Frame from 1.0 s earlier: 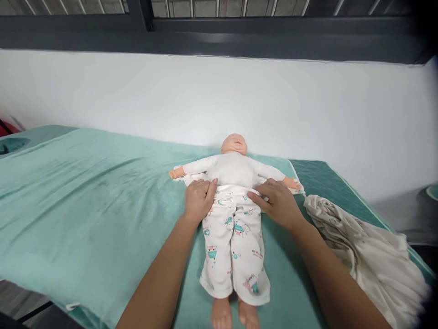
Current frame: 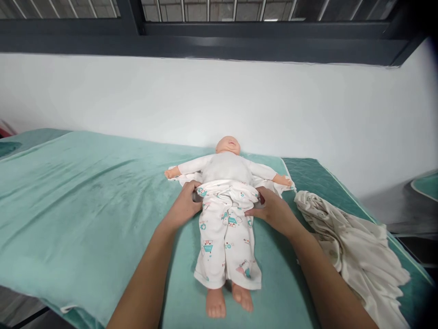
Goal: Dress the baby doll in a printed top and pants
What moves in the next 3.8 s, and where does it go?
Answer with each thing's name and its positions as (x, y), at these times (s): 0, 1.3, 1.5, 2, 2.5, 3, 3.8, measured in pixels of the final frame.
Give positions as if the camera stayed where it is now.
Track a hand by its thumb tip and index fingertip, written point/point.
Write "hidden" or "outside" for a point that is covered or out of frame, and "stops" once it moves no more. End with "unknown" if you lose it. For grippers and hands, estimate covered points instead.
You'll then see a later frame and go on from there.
white pants with teal print: (227, 232) (227, 224) (227, 224) (226, 228) (225, 236) (222, 244) hidden
left hand: (205, 202)/(204, 191) (198, 193)/(205, 187) (199, 192)/(204, 187) (197, 216)/(197, 217) (197, 227)/(201, 219) (197, 240)/(201, 237) outside/(142, 293)
right hand: (245, 211)/(253, 199) (244, 215)/(254, 220) (241, 221)/(242, 219) (240, 210)/(249, 214) (241, 234)/(250, 241) (229, 292)/(241, 251) unknown

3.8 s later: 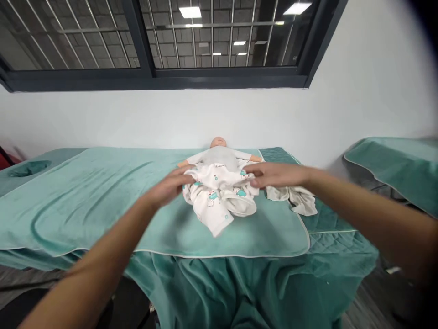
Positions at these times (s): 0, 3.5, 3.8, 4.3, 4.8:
white pants with teal print: (219, 194) (191, 206) (214, 196) (211, 182) (220, 199)
white top with teal print: hidden (228, 174) (220, 167) (239, 183) (233, 174)
left hand: (195, 180)/(201, 176) (192, 179)/(186, 179) (217, 180)/(224, 179) (199, 157)/(201, 151) (229, 159)/(228, 150)
right hand: (247, 181)/(243, 186) (221, 161)/(224, 162) (218, 152)/(215, 153) (234, 163)/(231, 157) (225, 180)/(218, 168)

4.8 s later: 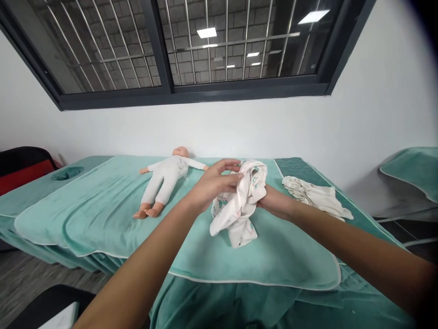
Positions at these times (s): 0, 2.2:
white pants with teal print: (234, 216) outside
white top with teal print: (248, 187) outside
left hand: (244, 175)/(243, 164) outside
right hand: (240, 196)/(232, 181) (256, 222)/(255, 225)

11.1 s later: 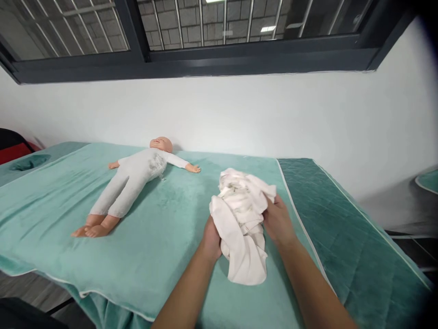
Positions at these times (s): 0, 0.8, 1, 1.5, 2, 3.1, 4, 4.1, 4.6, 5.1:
cream long-sleeved baby top: (241, 236) (237, 242) (235, 234) (234, 227) (234, 228) (234, 227) (225, 243) (235, 254) (230, 234) (241, 227)
crumpled cream printed pants: (241, 194) (239, 203) (249, 200) (308, 207) (306, 209) (328, 225) stops
left hand: (224, 208)/(233, 209) (222, 207)/(230, 202) (217, 205)/(225, 203) (214, 205)/(221, 204) (214, 206)/(220, 203) (215, 209)/(219, 205) (197, 195)/(214, 178) (202, 195)/(219, 182) (182, 186)/(199, 173) (189, 190)/(191, 186)
right hand: (261, 193)/(257, 185) (238, 225)/(235, 202) (244, 215)/(245, 200) (311, 221)/(308, 208) (306, 226)/(303, 214) (269, 214)/(271, 200) (237, 207)/(251, 197) (235, 204)/(258, 203) (300, 192)/(280, 186) (336, 190)/(307, 178)

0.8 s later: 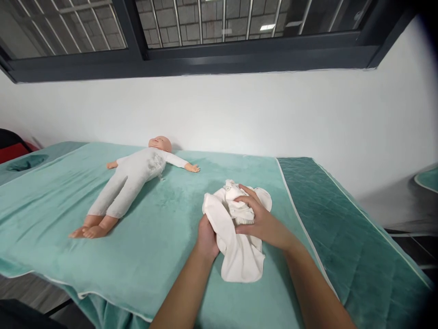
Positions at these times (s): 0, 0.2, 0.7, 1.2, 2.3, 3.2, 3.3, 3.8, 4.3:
cream long-sleeved baby top: (236, 242) (234, 234) (233, 227) (233, 229) (233, 227) (224, 245) (234, 256) (229, 235) (241, 227)
crumpled cream printed pants: (238, 203) (248, 200) (307, 206) (306, 208) (327, 224) stops
left hand: (221, 207)/(229, 202) (216, 205)/(224, 203) (213, 205)/(220, 204) (213, 206)/(219, 203) (214, 209)/(218, 205) (196, 195)/(213, 177) (200, 196)/(217, 182) (180, 186)/(197, 172) (187, 190)/(189, 186)
right hand: (237, 226)/(235, 201) (244, 215)/(245, 200) (311, 221)/(308, 207) (306, 226)/(303, 213) (268, 214)/(271, 200) (236, 207)/(250, 197) (234, 205)/(257, 203) (300, 192)/(280, 185) (337, 189)/(307, 177)

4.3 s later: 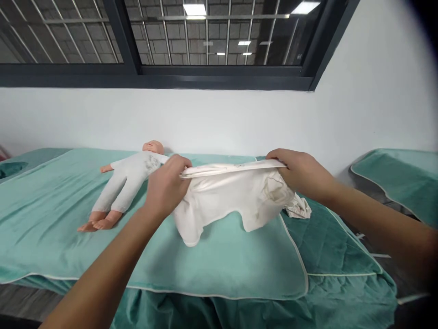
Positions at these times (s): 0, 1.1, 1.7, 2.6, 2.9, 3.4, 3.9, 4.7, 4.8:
cream long-sleeved baby top: (227, 194) (216, 212) (219, 210) (220, 192) (220, 193) (220, 194) (220, 195) (217, 196) (214, 195)
left hand: (191, 174)/(192, 172) (199, 187)/(198, 179) (205, 184)/(200, 175) (209, 172)/(204, 164) (210, 172)/(204, 165) (211, 174)/(204, 170) (212, 174)/(205, 170) (203, 176)/(205, 173) (194, 179)/(197, 175)
right hand: (281, 168)/(266, 163) (238, 191)/(231, 184) (223, 186)/(230, 178) (224, 174)/(231, 163) (224, 175)/(231, 164) (223, 177)/(231, 170) (224, 177)/(230, 171) (219, 181)/(218, 176) (220, 182)/(218, 177)

